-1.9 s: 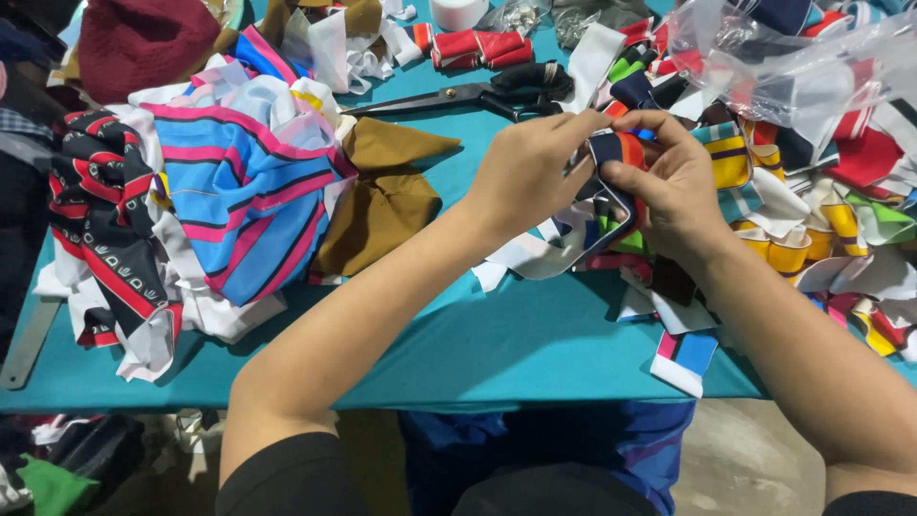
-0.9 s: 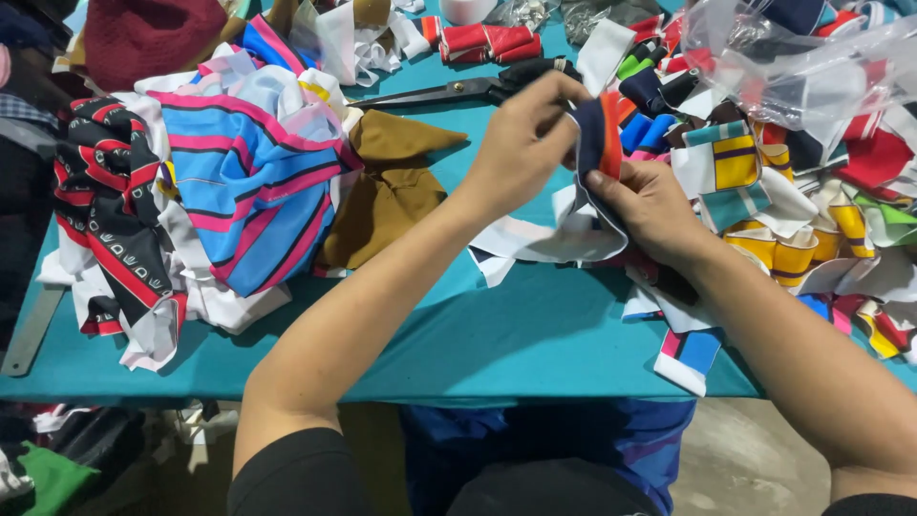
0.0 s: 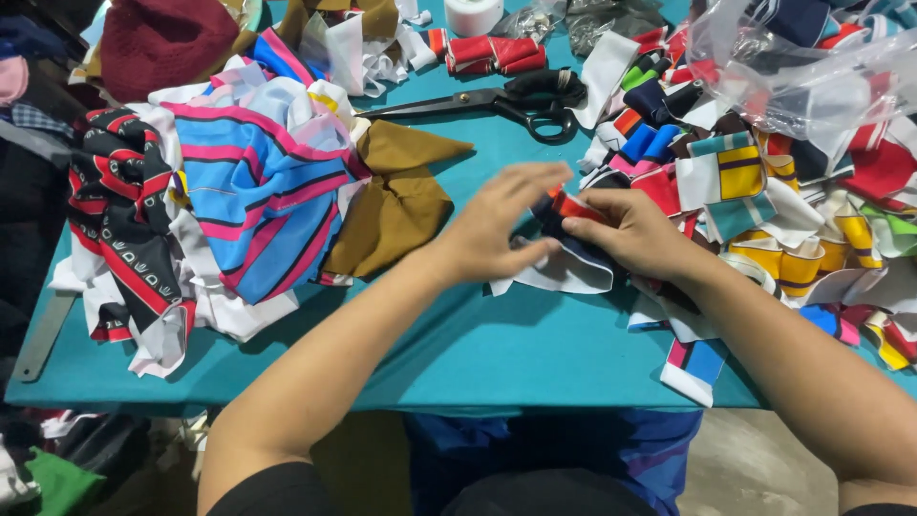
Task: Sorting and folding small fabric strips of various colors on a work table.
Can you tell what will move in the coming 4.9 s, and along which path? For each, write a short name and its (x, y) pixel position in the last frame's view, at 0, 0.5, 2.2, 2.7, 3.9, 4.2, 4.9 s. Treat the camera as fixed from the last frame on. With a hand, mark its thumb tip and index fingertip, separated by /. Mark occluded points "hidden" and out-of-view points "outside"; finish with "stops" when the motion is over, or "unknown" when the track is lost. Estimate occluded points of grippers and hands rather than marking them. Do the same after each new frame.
navy, orange and red striped fabric strip with white ends: (570, 229) (556, 212) (561, 244) (562, 245) (551, 201) (508, 200) (534, 227)
left hand: (551, 237)/(572, 176) (535, 202)/(545, 175) (541, 234)/(554, 213) (544, 236)/(557, 214) (496, 172)/(510, 181) (445, 159)/(459, 169) (514, 225)/(526, 225)
right hand: (563, 225)/(557, 224) (566, 207)/(568, 175) unknown

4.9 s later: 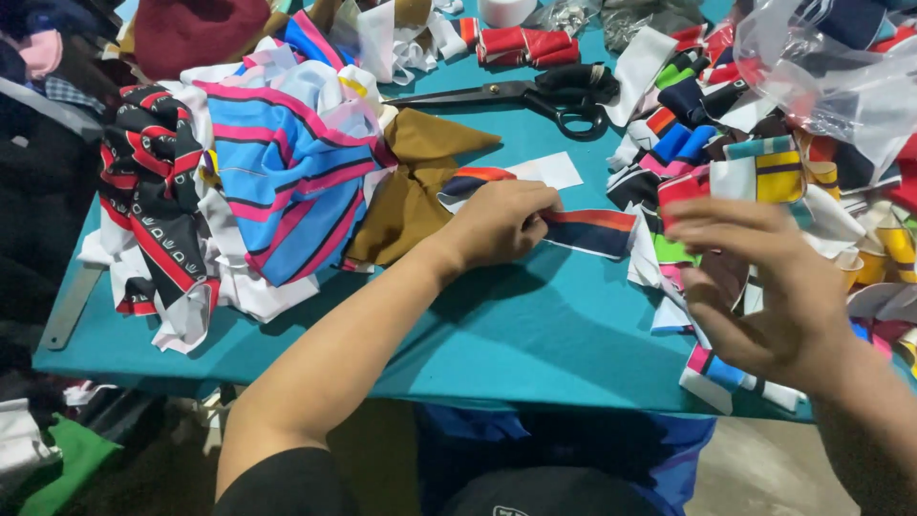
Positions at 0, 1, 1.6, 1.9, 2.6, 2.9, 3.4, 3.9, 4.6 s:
navy, orange and red striped fabric strip with white ends: (562, 222) (516, 208) (538, 208) (553, 215) (555, 220) (555, 221) (568, 202) (587, 179) (566, 196)
left hand: (541, 219)/(554, 219) (526, 209)/(541, 200) (547, 189)/(555, 188) (552, 198)/(577, 194) (563, 198)/(592, 184) (559, 200)/(589, 188) (562, 204)/(572, 184) (540, 207)/(520, 208) (529, 194)/(520, 201)
right hand: (689, 280)/(680, 239) (583, 191)/(579, 176) (595, 182)/(591, 164) (596, 206)/(597, 164) (595, 210)/(592, 183) (602, 201)/(596, 184) (624, 183)/(624, 168) (690, 156)/(679, 148) (673, 217)/(657, 193)

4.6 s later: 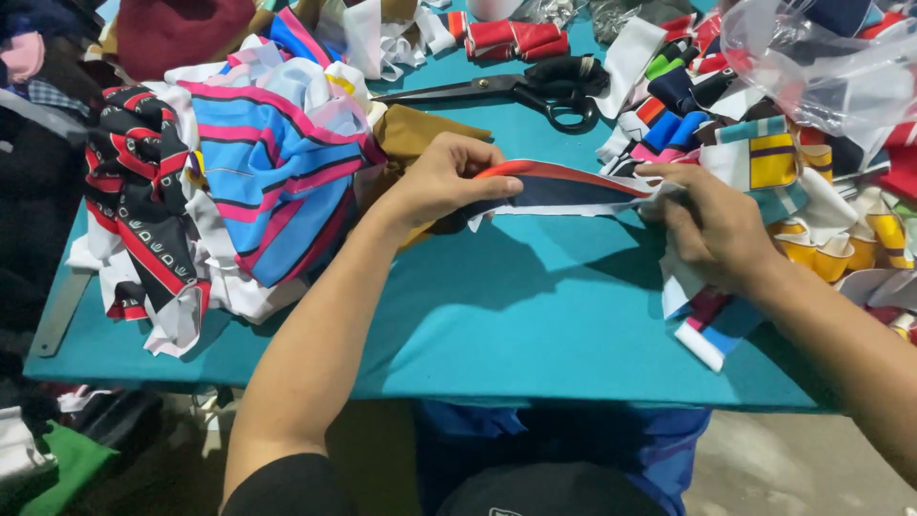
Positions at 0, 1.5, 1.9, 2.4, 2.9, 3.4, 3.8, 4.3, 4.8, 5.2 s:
navy, orange and red striped fabric strip with white ends: (559, 189) (573, 152) (566, 179) (584, 189) (584, 189) (608, 180) (615, 179) (567, 199) (551, 208) (550, 209)
left hand: (521, 188)/(512, 195) (457, 152)/(464, 157) (462, 179)/(471, 176) (485, 202)/(482, 194) (478, 204)/(501, 186) (504, 222)/(513, 225) (567, 244)/(591, 194) (554, 190)/(556, 189) (546, 190)/(547, 196) (544, 187)/(549, 198)
right hand: (666, 208)/(650, 184) (738, 121)/(737, 114) (696, 154)/(692, 151) (701, 162)/(706, 155) (702, 161)/(701, 157) (720, 141)/(725, 134) (689, 151)/(690, 146) (614, 173)/(607, 166) (567, 189)/(560, 188) (578, 202)/(551, 190)

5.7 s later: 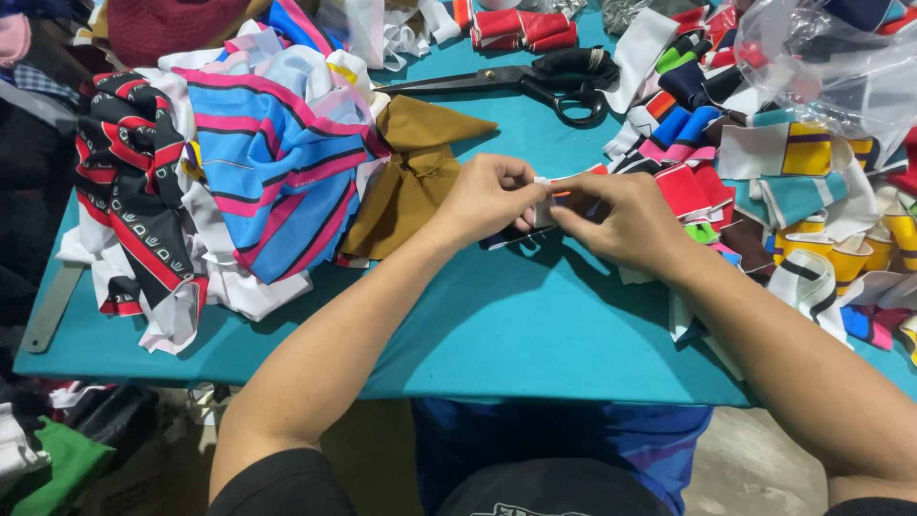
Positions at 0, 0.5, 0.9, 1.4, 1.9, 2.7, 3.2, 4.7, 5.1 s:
navy, orange and red striped fabric strip with white ends: (545, 208) (553, 207) (540, 209) (553, 200) (546, 207) (555, 214) (563, 205) (550, 218) (555, 212)
left hand: (548, 189)/(547, 199) (513, 207)/(506, 224) (483, 208)/(466, 229) (524, 233)/(518, 214) (522, 201)/(502, 195) (542, 203)/(549, 186) (546, 213)/(565, 202) (548, 188)/(567, 164) (562, 180)/(576, 169)
right hand: (557, 206)/(550, 185) (604, 170)/(607, 162) (592, 188)/(590, 162) (580, 187)/(585, 164) (590, 183)/(598, 184) (596, 183)/(594, 171) (596, 181)/(595, 176) (576, 196)/(576, 191) (577, 184)/(577, 171)

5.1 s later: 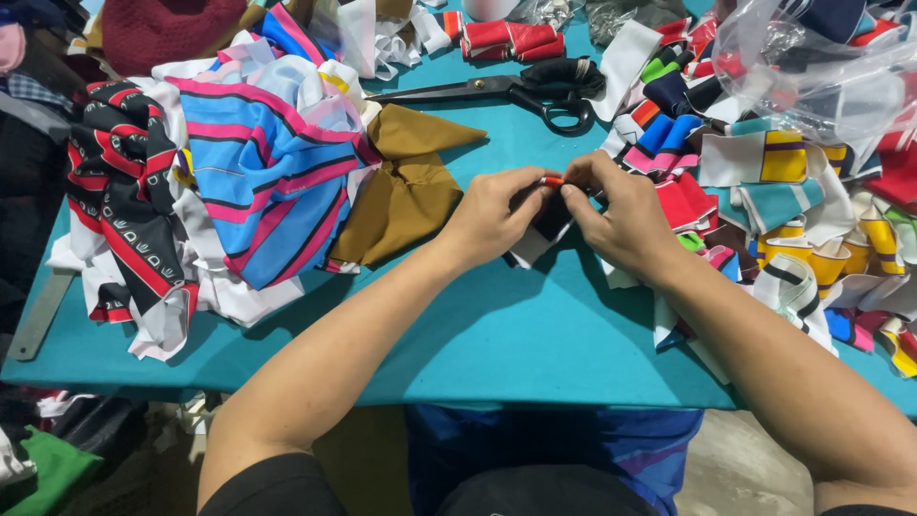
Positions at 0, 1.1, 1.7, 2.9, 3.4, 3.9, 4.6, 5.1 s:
navy, orange and red striped fabric strip with white ends: (543, 218) (559, 205) (554, 207) (559, 194) (539, 194) (544, 206) stops
left hand: (549, 186)/(563, 175) (550, 181)/(558, 167) (536, 179)/(548, 171) (550, 189)/(563, 187) (532, 179)/(539, 184) (539, 191)/(542, 202) stops
right hand: (564, 190)/(564, 177) (572, 171)/(566, 167) (572, 185)/(565, 164) (580, 171)/(575, 145) (566, 206)/(562, 175) (619, 286)/(608, 239) (595, 200)/(621, 229) (622, 222)/(611, 192)

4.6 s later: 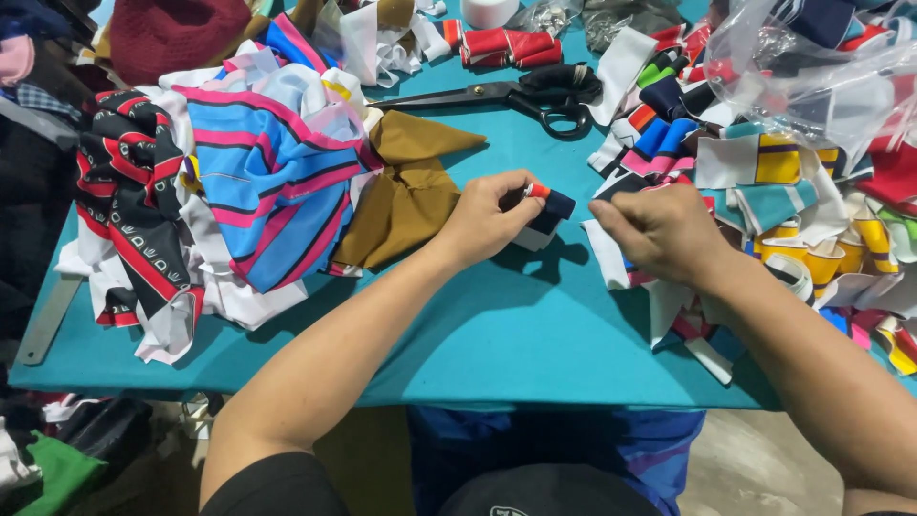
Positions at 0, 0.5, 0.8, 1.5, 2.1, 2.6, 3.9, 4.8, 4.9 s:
navy, orange and red striped fabric strip with white ends: (546, 212) (547, 213) (546, 213) (548, 212) (550, 205) (554, 208) stops
right hand: (593, 203)/(619, 232) (620, 225)/(609, 196) (641, 195)/(615, 140) (649, 236)/(672, 273) (584, 191)/(592, 145) (559, 196)/(562, 181) (569, 199)/(565, 180) (575, 213)/(562, 171) (591, 198)/(584, 147)

